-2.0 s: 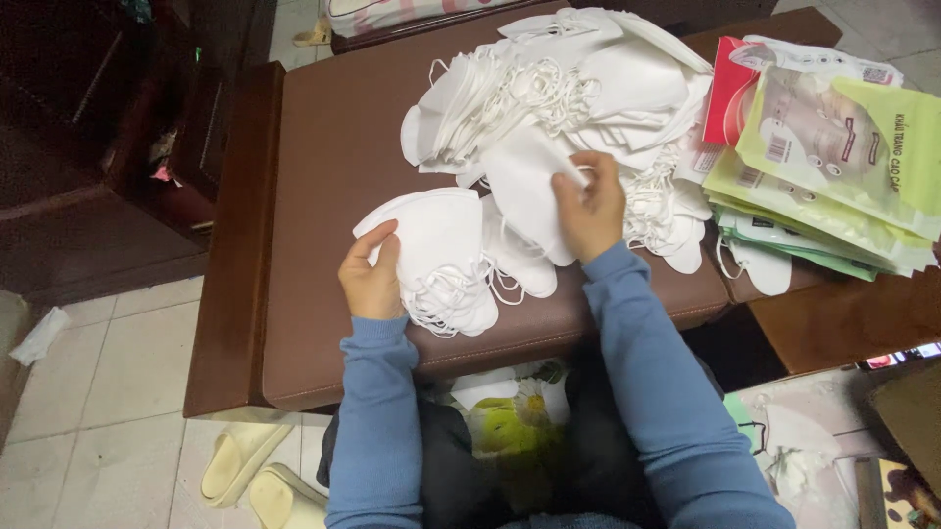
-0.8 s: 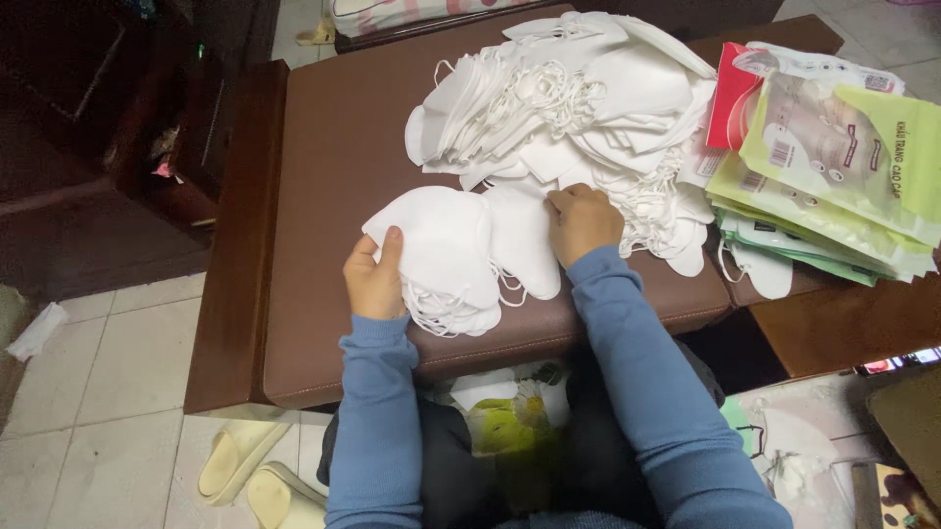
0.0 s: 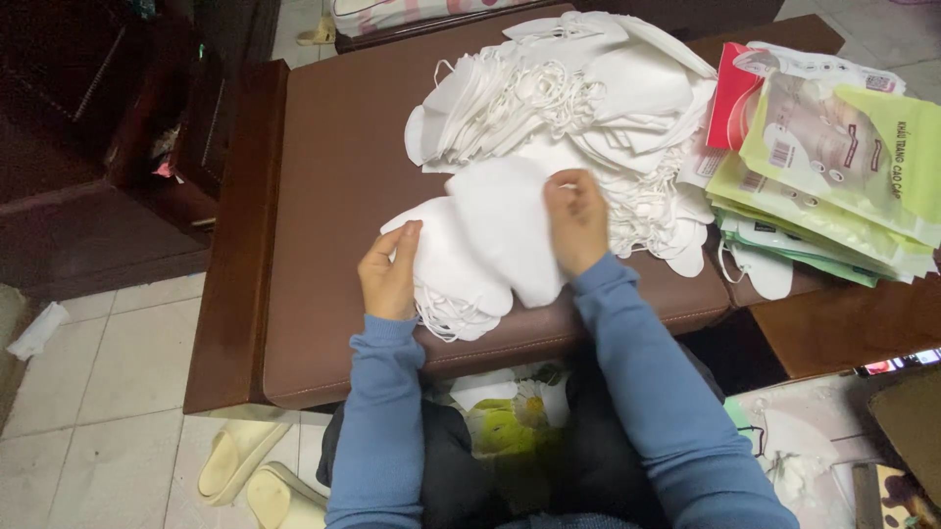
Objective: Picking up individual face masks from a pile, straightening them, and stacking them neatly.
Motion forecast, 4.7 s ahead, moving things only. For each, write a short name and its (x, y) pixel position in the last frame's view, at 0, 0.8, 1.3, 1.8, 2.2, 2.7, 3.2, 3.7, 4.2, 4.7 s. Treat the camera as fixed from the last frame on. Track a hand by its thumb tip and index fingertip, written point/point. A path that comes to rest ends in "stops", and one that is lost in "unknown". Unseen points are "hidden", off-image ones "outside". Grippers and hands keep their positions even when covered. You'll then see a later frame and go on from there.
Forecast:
stack of white face masks: (444, 267) (446, 261) (440, 269) (453, 260) (450, 264) (459, 262) (351, 239) (263, 283) (252, 281) (323, 241)
second stack of white face masks: hidden hidden hidden hidden hidden hidden (437, 265) (367, 267) (430, 215) (528, 228)
white face mask: (507, 223) (447, 246) hidden hidden hidden hidden hidden hidden hidden hidden
white face mask: hidden (524, 223) (491, 225) (456, 250) hidden hidden hidden hidden hidden hidden
white face mask: hidden hidden hidden (525, 232) (533, 200) (471, 242) hidden hidden hidden hidden
white face mask: hidden hidden hidden hidden hidden hidden hidden hidden (374, 305) (428, 263)
left hand: (414, 229)/(415, 222) (410, 235)/(404, 234) (404, 231)/(408, 227) (412, 236)/(404, 206) (406, 239)/(407, 220) (440, 234)/(428, 219) (325, 247)/(322, 243) (238, 294)/(238, 288) (224, 299)/(180, 286) (295, 250)/(283, 237)
right hand: (556, 185)/(555, 178) (554, 191)/(563, 184) (524, 190)/(529, 187) (538, 217)/(557, 187) (562, 184)/(567, 175) (500, 211)/(498, 206) (442, 237)/(468, 202) (347, 264)/(362, 192) (390, 234)/(380, 202) (427, 304)/(414, 273)

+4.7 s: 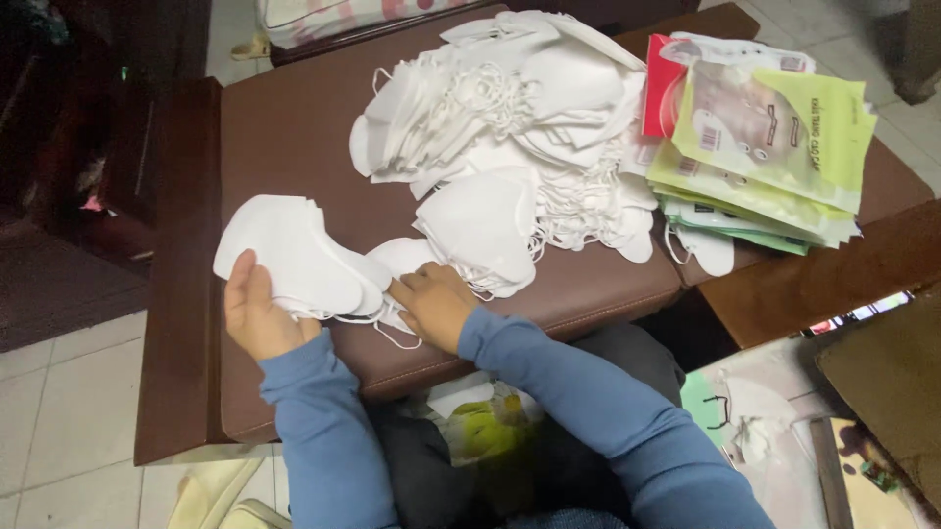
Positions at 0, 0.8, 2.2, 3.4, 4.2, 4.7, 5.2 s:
stack of white face masks: (291, 257) (365, 252) (377, 283) (405, 272) (400, 294) (404, 277) (408, 279)
white face mask: (400, 272) (473, 174) (374, 277) hidden hidden hidden hidden
white face mask: hidden hidden (505, 214) (505, 214) (441, 248) (406, 271) hidden
left hand: (262, 268)/(249, 255) (337, 250)/(330, 237) (326, 249)/(347, 245) (362, 247)/(366, 257) (361, 261)/(333, 238) (370, 264)/(349, 243) (375, 266)/(368, 251)
right hand: (401, 313)/(387, 283) (499, 193)/(500, 176) (417, 304)/(389, 282) (446, 261)/(453, 235) (485, 214)/(492, 208) (501, 214)/(518, 186) (527, 217)/(539, 183)

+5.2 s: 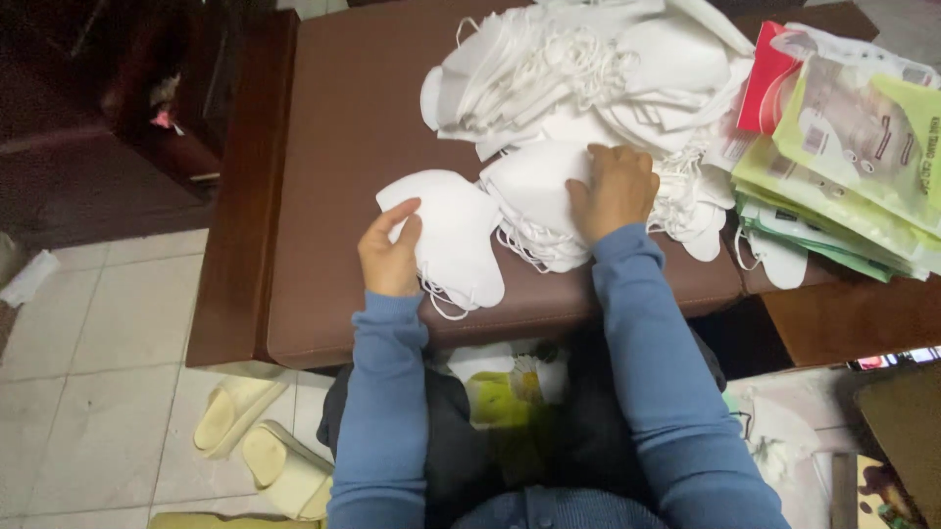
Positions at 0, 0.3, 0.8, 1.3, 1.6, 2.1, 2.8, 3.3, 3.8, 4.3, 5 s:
stack of white face masks: (447, 235) (448, 236) (439, 254) (450, 243) (451, 242) (457, 244) (452, 240) (457, 254) (450, 238) stops
white face mask: (535, 184) (537, 184) (486, 216) (450, 235) hidden hidden hidden hidden hidden hidden hidden
white face mask: hidden hidden hidden (536, 186) (538, 185) (460, 226) (449, 219) hidden hidden hidden hidden
white face mask: hidden hidden hidden hidden hidden hidden (542, 185) (482, 191) (447, 217) hidden hidden
white face mask: hidden hidden hidden hidden hidden hidden hidden hidden (535, 189) (543, 166) (447, 215)
left hand: (416, 218)/(410, 202) (419, 218)/(415, 203) (406, 199)/(421, 206) (425, 220)/(369, 179) (422, 227)/(428, 217) (436, 217)/(428, 213) (421, 210)/(409, 206) (416, 206)/(419, 195) (420, 215)/(356, 178) (421, 217)/(424, 200) (413, 217)/(391, 178)
right hand: (573, 186)/(592, 152) (574, 184)/(592, 151) (532, 181)/(537, 171) (572, 188)/(599, 149) (586, 159)/(594, 154) (507, 197)/(509, 186) (585, 167)/(592, 153) (542, 174)/(550, 158) (564, 178)/(590, 143) (591, 153)/(602, 143) (563, 188)/(580, 152)

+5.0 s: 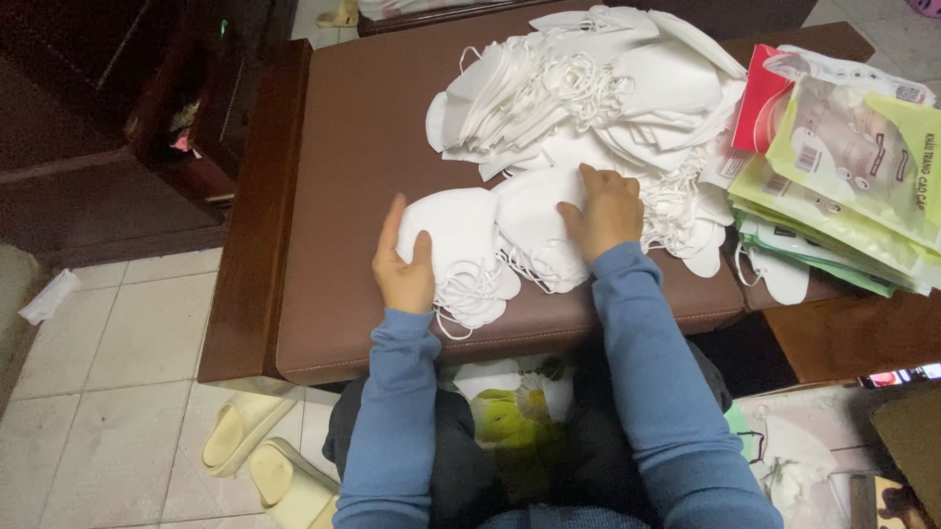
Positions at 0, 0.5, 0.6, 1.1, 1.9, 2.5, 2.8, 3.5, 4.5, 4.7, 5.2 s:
stack of white face masks: (457, 253) (450, 249) (451, 255) (455, 252) (452, 249) (385, 217) (371, 218) (394, 223) (442, 259) (451, 256) (456, 257)
white face mask: (538, 209) (537, 182) (513, 200) (453, 233) hidden hidden hidden hidden hidden hidden hidden
white face mask: hidden hidden hidden (540, 208) (539, 189) (385, 207) hidden hidden hidden hidden hidden
white face mask: hidden hidden hidden hidden hidden (471, 259) (454, 252) (543, 163) hidden hidden hidden
white face mask: hidden hidden hidden hidden hidden hidden hidden hidden (495, 204) (457, 248) (456, 254)
left hand: (420, 234)/(399, 197) (422, 227)/(419, 214) (422, 223)/(423, 215) (424, 232)/(390, 195) (424, 224)/(418, 214) (358, 225)/(322, 211) (342, 229)/(324, 216) (359, 228)/(349, 216) (410, 217)/(424, 214) (433, 225)/(429, 227) (429, 221)/(424, 223)
right hand: (568, 205)/(584, 170) (591, 167)/(598, 160) (563, 183)/(567, 174) (567, 200)/(587, 169) (565, 179)/(585, 165) (494, 239)/(503, 204) (447, 313)/(434, 260) (566, 207)/(546, 173) (519, 220)/(518, 212) (469, 261)/(466, 248) (582, 198)/(597, 168)

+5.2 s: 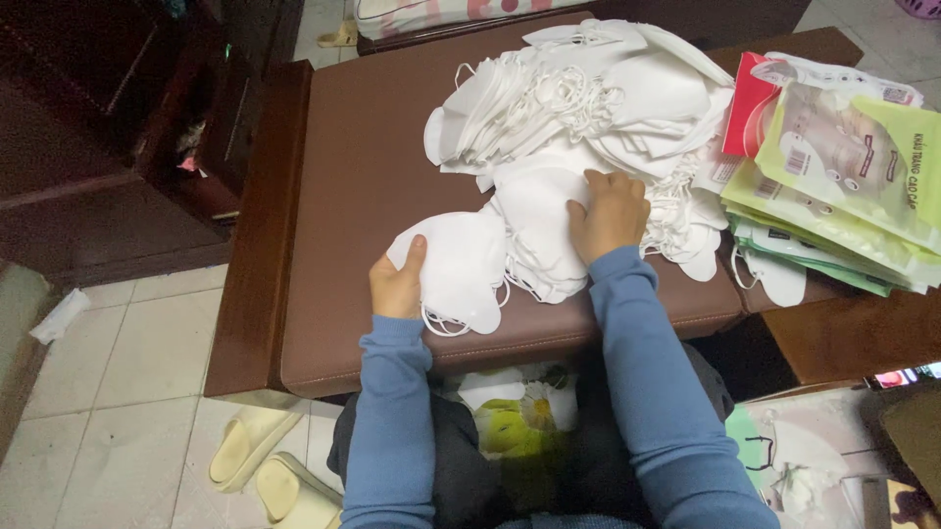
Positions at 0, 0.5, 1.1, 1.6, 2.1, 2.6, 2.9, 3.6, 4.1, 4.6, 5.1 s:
stack of white face masks: (453, 267) (445, 280) (456, 263) (446, 268) (461, 263) (460, 260) (450, 249) (469, 256) (458, 246) (447, 246) (460, 258)
white face mask: (540, 209) (486, 245) (457, 260) hidden hidden hidden hidden hidden hidden hidden hidden
white face mask: hidden hidden (539, 211) (509, 231) (463, 257) hidden hidden hidden hidden hidden hidden
white face mask: hidden hidden hidden hidden (534, 214) (544, 217) (536, 213) (482, 241) (463, 240) hidden hidden
white face mask: hidden hidden hidden hidden hidden hidden hidden hidden (540, 216) (558, 196) (501, 256)
left hand: (425, 233)/(422, 235) (405, 227)/(420, 236) (430, 232)/(425, 234) (419, 226)/(421, 223) (432, 242)/(389, 204) (429, 245)/(432, 229) (410, 231)/(406, 215) (449, 230)/(433, 213) (430, 227)/(422, 209) (412, 220)/(409, 209) (446, 219)/(444, 218)
right hand: (575, 206)/(588, 176) (530, 205)/(536, 197) (568, 211)/(589, 186) (530, 203)/(536, 198) (558, 184)/(564, 164) (583, 186)/(587, 183) (575, 195)/(582, 178) (531, 201)/(530, 195) (568, 198)/(577, 179) (597, 156)/(606, 141) (514, 216)/(520, 200)

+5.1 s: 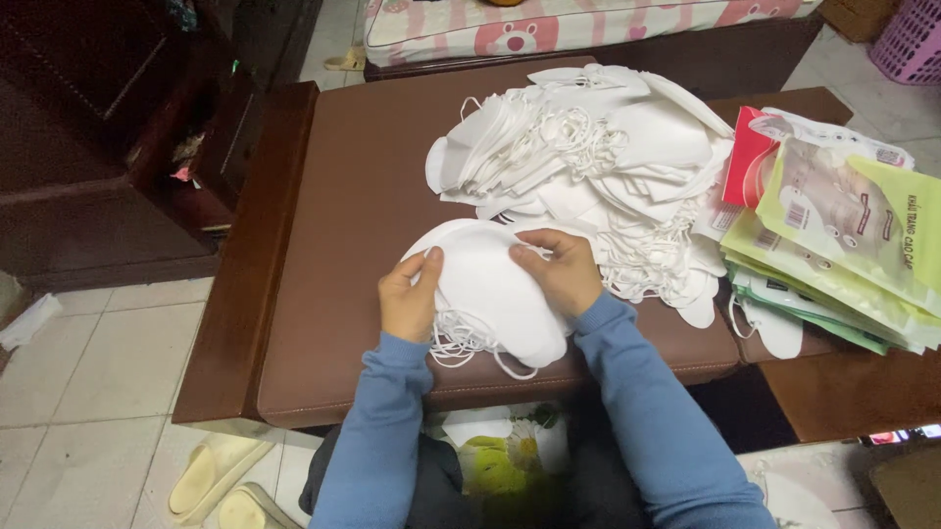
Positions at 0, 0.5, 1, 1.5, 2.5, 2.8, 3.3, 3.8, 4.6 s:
stack of white face masks: (456, 291) (454, 283) (447, 279) (463, 295) (466, 292) (449, 278) (462, 290) (441, 273) (449, 291)
white face mask: (497, 291) (486, 292) (534, 277) (497, 288) (484, 283) (541, 229) (478, 269) (444, 259) hidden
white face mask: hidden hidden hidden hidden hidden hidden hidden (534, 267) (506, 263)
left hand: (445, 252)/(442, 250) (403, 240)/(414, 239) (407, 253)/(415, 237) (436, 253)/(430, 248) (421, 248)/(420, 254) (398, 245)/(392, 243) (440, 256)/(425, 239) (401, 253)/(395, 241) (428, 245)/(422, 240)
right hand: (512, 252)/(519, 237) (520, 275)/(517, 253) (550, 232)/(549, 209) (522, 244)/(523, 221) (507, 278)/(511, 231) (575, 219)/(585, 200) (500, 255)/(506, 235) (557, 265)/(576, 228) (555, 227)/(551, 221)

